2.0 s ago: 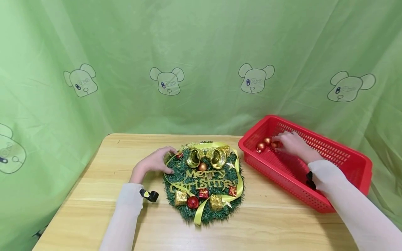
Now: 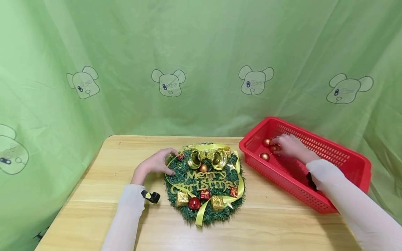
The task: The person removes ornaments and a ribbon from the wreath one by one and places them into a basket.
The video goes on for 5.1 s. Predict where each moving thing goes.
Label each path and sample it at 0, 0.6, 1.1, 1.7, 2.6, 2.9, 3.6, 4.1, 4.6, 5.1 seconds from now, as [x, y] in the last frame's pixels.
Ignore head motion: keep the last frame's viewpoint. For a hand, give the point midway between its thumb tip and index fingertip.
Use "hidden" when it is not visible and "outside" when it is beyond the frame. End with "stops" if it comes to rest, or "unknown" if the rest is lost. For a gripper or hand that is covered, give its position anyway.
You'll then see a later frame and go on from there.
red ball ornament: [194, 204] [194, 204] [194, 204] [194, 204] [194, 204] [194, 204] [194, 204] [193, 205] [195, 202] [200, 187]
right hand: [280, 148] [280, 147] [274, 137] [254, 135] [210, 173] [203, 189] [203, 205] [203, 205] [204, 202] [209, 189]

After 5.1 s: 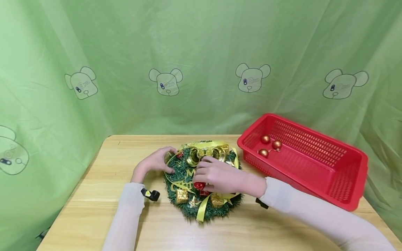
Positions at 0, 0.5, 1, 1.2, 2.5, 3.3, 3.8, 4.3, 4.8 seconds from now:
red ball ornament: [200, 184] [206, 171] [213, 165] [216, 163] [250, 138] [267, 128] [277, 124] [279, 126] [273, 131]
right hand: [208, 186] [214, 172] [221, 165] [224, 164] [259, 138] [275, 131] [285, 127] [286, 129] [281, 133]

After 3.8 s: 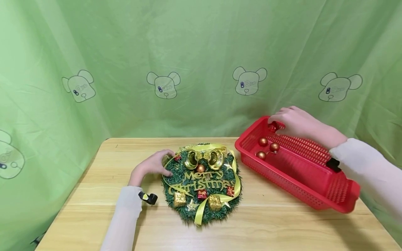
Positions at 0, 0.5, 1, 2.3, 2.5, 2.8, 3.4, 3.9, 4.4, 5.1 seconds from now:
red ball ornament: [274, 126] [276, 128] [270, 133] [269, 145] [269, 146] hidden hidden hidden hidden [267, 149]
right hand: [282, 129] [283, 131] [278, 135] [277, 145] stops

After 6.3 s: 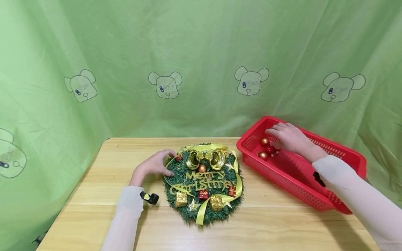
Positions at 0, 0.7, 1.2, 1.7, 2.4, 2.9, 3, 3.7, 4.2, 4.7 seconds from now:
right hand: [277, 138] [260, 132] [234, 140] [218, 154] [212, 166] [213, 169] stops

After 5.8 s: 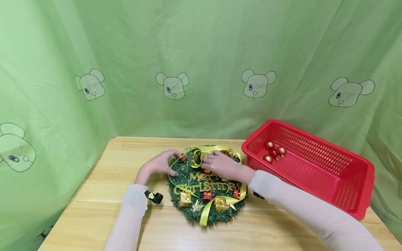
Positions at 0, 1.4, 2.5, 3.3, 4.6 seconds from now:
gold ball ornament: [207, 170] [207, 169] [208, 169] [210, 169] [215, 162]
right hand: [216, 168] [217, 168] [217, 168] [219, 169] [223, 161]

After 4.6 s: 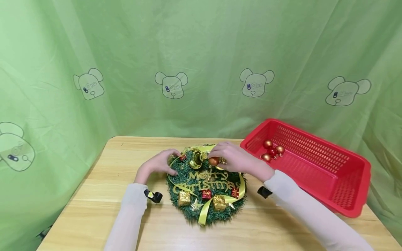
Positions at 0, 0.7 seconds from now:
gold ball ornament: [214, 161] [226, 147]
right hand: [222, 160] [234, 147]

